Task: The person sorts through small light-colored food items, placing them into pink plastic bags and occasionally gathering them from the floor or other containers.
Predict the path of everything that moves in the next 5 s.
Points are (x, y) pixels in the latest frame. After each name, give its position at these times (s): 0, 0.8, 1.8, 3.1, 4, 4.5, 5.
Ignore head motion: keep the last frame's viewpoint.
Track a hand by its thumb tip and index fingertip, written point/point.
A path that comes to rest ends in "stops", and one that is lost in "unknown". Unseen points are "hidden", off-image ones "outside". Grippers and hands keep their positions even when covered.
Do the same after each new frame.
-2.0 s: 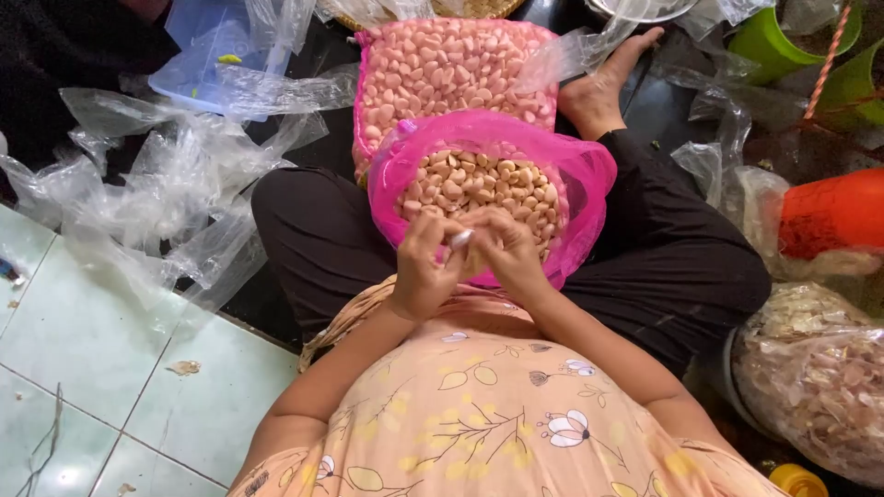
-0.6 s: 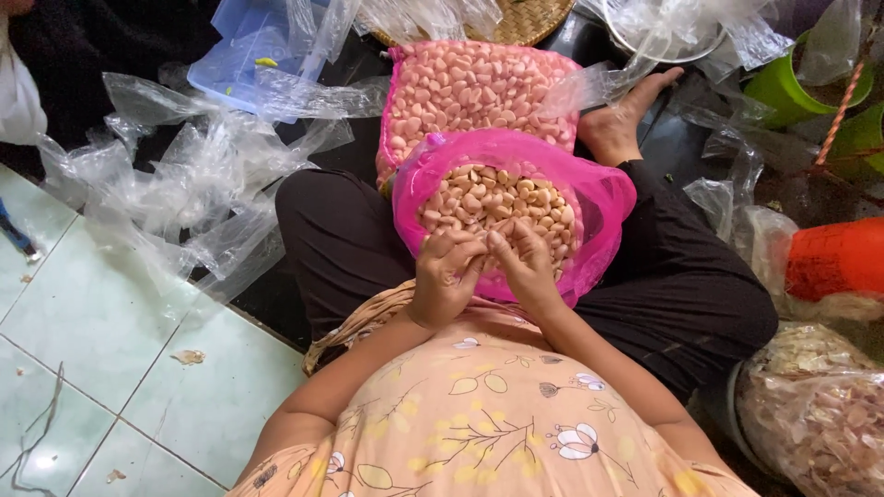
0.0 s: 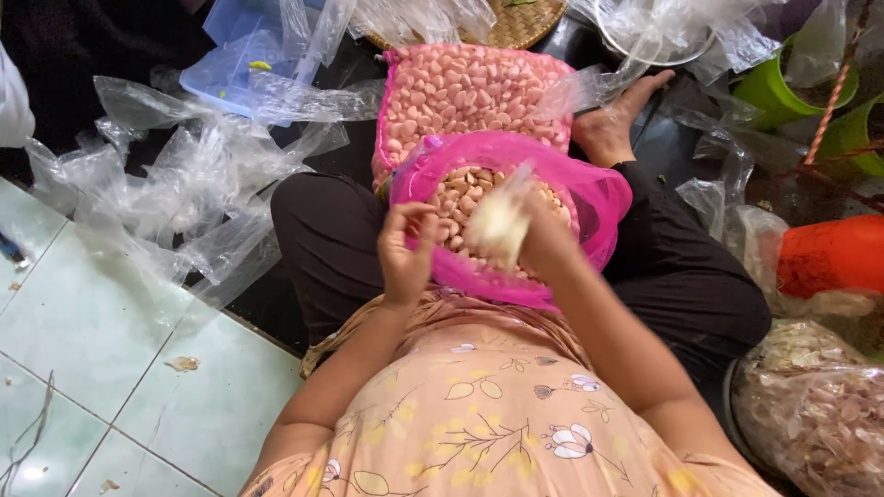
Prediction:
small clear plastic packing bag: hidden hidden (492, 260) (499, 238) (501, 226) (482, 231) (492, 233)
left hand: (437, 217)/(438, 214) (416, 235)/(417, 231) (471, 224)/(466, 212) (484, 247)/(484, 242) (484, 258)/(490, 239) (469, 237)/(465, 224) (506, 268)/(488, 253)
right hand: (517, 190)/(498, 194) (650, 94)/(636, 86) (514, 310)/(510, 259) (488, 256)/(502, 240) (497, 246)/(510, 226) (489, 266)/(499, 256) (517, 244)/(508, 239)

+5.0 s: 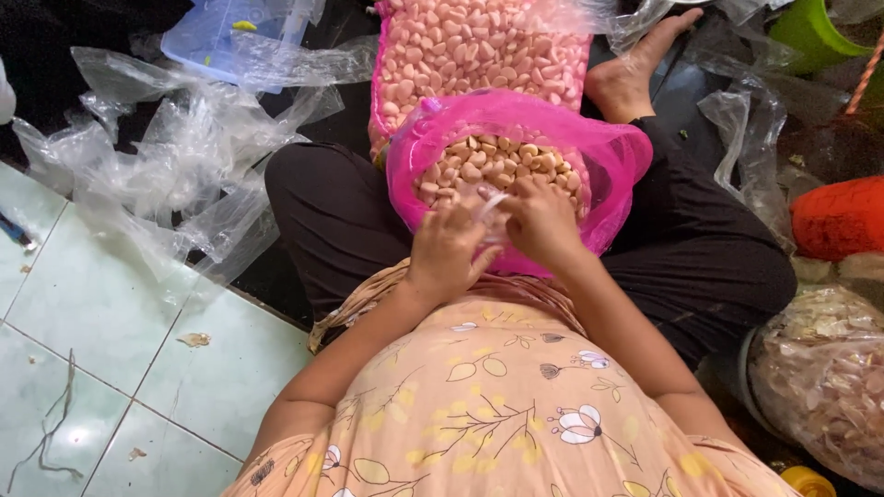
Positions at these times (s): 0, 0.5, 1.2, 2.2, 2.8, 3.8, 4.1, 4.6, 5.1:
small clear plastic packing bag: (489, 210) (453, 185) (436, 180) (449, 190) (461, 193) (499, 206) (495, 203) (491, 199) (485, 194)
handful of garlic cloves: hidden hidden hidden hidden (523, 187) (532, 172) (527, 176) (529, 169) hidden
left hand: (503, 247)/(484, 231) (447, 214)/(453, 212) (443, 207)/(445, 198) (430, 221)/(454, 206) (449, 222)/(463, 212) (501, 227)/(503, 225) (500, 227)/(500, 225) (497, 229)/(499, 227) (488, 224)/(493, 223)
right hand: (516, 220)/(507, 215) (472, 122)/(486, 115) (459, 142)/(480, 130) (460, 162)/(478, 145) (527, 145)/(505, 153) (538, 150)/(527, 150) (511, 156)/(514, 149) (515, 154)/(519, 153) (530, 160)/(477, 150)

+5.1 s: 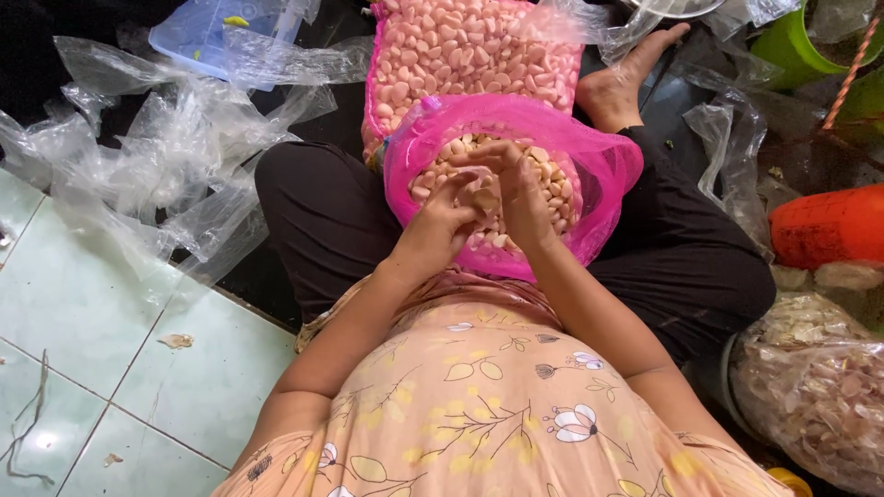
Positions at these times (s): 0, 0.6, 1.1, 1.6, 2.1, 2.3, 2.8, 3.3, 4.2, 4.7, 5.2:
small clear plastic packing bag: (479, 195) (459, 184) (455, 177) (446, 179) (445, 183) (445, 182) (472, 182) (472, 182) (469, 192) (477, 273) (466, 260)
handful of garlic cloves: hidden hidden hidden hidden hidden (512, 159) (534, 183) (493, 161) hidden hidden hidden
left hand: (482, 224)/(487, 223) (467, 215)/(467, 211) (462, 204)/(462, 205) (454, 203)/(454, 203) (452, 207)/(452, 207) (453, 209)/(452, 206) (471, 213)/(474, 203) (477, 217)/(475, 213) (484, 242)/(486, 192) (478, 290)/(464, 290) (459, 272)/(455, 257)
right hand: (526, 162)/(473, 151) (473, 231)/(463, 148) (478, 227)/(474, 152) (474, 227)/(479, 171) (483, 194)/(490, 183) (501, 153)/(496, 156) (542, 150)/(533, 158) (503, 134)/(492, 139) (466, 211)/(476, 200) (748, 105)/(735, 102) (504, 279)/(501, 269)

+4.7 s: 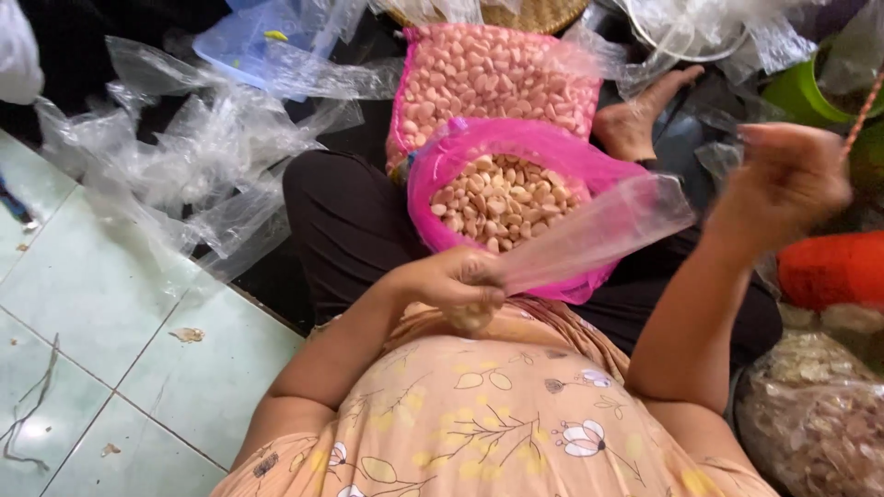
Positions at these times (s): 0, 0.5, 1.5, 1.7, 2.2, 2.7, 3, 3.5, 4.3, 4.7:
small clear plastic packing bag: (497, 283) (486, 271) (502, 224) (505, 252) (495, 262) (488, 258) (485, 262) (489, 259) (482, 254) (469, 248)
left hand: (497, 300)/(483, 299) (476, 282)/(473, 268) (496, 251)/(500, 231) (491, 251)/(498, 244) (492, 260)/(490, 257) (485, 263)/(486, 258) (477, 269)/(491, 261) (482, 261)/(497, 249) (472, 253)/(484, 239) (465, 253)/(472, 243)
right hand: (765, 140)/(754, 136) (520, 292)/(518, 283) (503, 262)/(502, 254) (507, 246)/(503, 249) (497, 242)/(494, 245) (475, 267)/(481, 247) (484, 270)/(487, 252) (492, 258)/(489, 245) (480, 258)/(481, 245) (471, 250)/(474, 239)

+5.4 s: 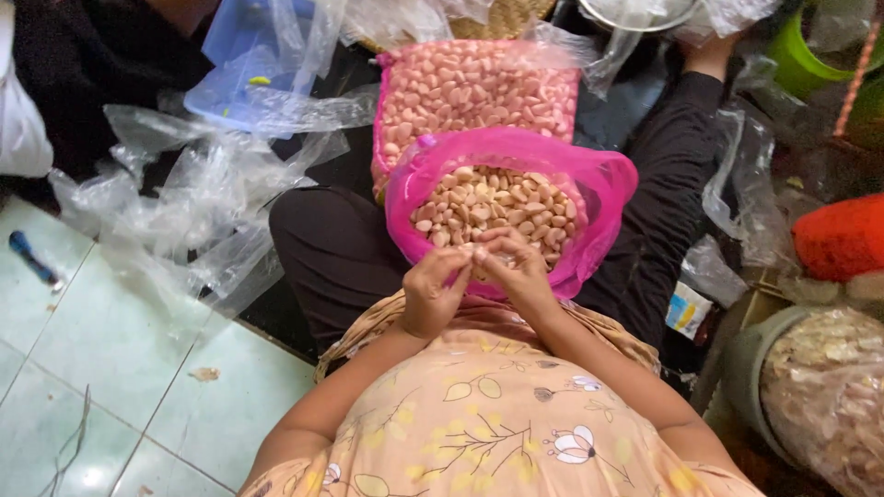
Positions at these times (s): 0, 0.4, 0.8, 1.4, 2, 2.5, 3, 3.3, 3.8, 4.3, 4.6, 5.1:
small clear plastic packing bag: (477, 262) (470, 270) (467, 276) (521, 98) stops
empty clear plastic bag: hidden hidden hidden hidden (730, 210) (458, 262) (448, 199) (469, 228) (475, 235) (486, 230) (479, 230) (475, 223)
left hand: (476, 261)/(477, 260) (482, 261)/(478, 263) (449, 237)/(448, 240) (450, 263)/(454, 261) (473, 268)/(478, 264) (471, 227)/(471, 227) (386, 202)/(375, 202) (500, 255)/(459, 228) (481, 269)/(472, 265) (485, 278)/(476, 280) (467, 260)/(468, 274) (451, 241)/(457, 250)
right hand: (472, 254)/(474, 256) (479, 263)/(458, 251) (467, 257)/(454, 250) (602, 180)/(605, 160) (722, 222)/(721, 212) (516, 319)/(504, 316) (603, 203)/(610, 191) (471, 273)/(470, 235) (469, 271)/(474, 250) (512, 226)/(503, 218) (470, 266)/(481, 255) (495, 227)/(502, 217)

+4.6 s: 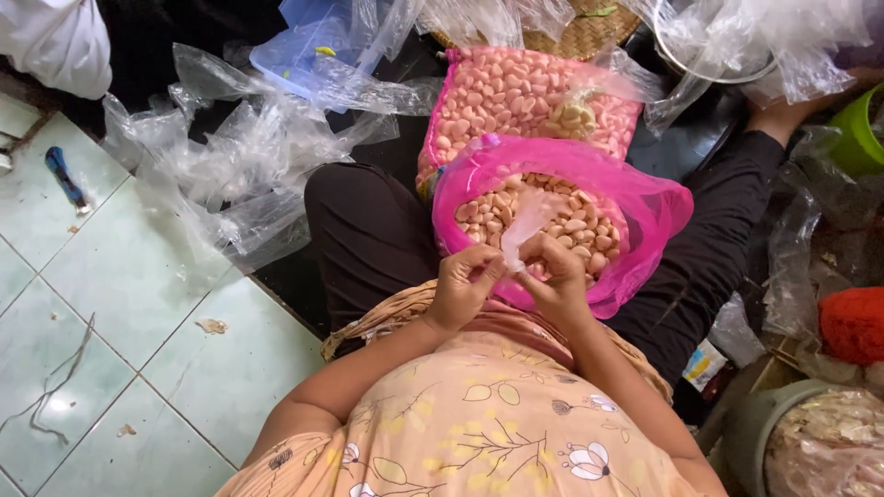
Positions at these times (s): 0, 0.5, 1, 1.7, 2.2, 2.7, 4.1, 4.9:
empty clear plastic bag: (522, 235) (520, 227) (527, 235) (509, 252) (506, 253) (495, 246) (501, 244) (501, 240)
left hand: (505, 261)/(504, 276) (495, 240)/(499, 250) (528, 290)/(521, 283) (508, 272)/(509, 269) (488, 262)/(493, 259) (480, 257)/(480, 236) (492, 270)/(494, 271) (479, 261)/(487, 250)
right hand: (505, 269)/(518, 260) (538, 235)/(547, 226) (532, 239)/(543, 229) (525, 251)/(541, 252) (499, 286)/(509, 260) (511, 284)/(502, 284) (494, 189)/(526, 175) (518, 243)/(527, 214)

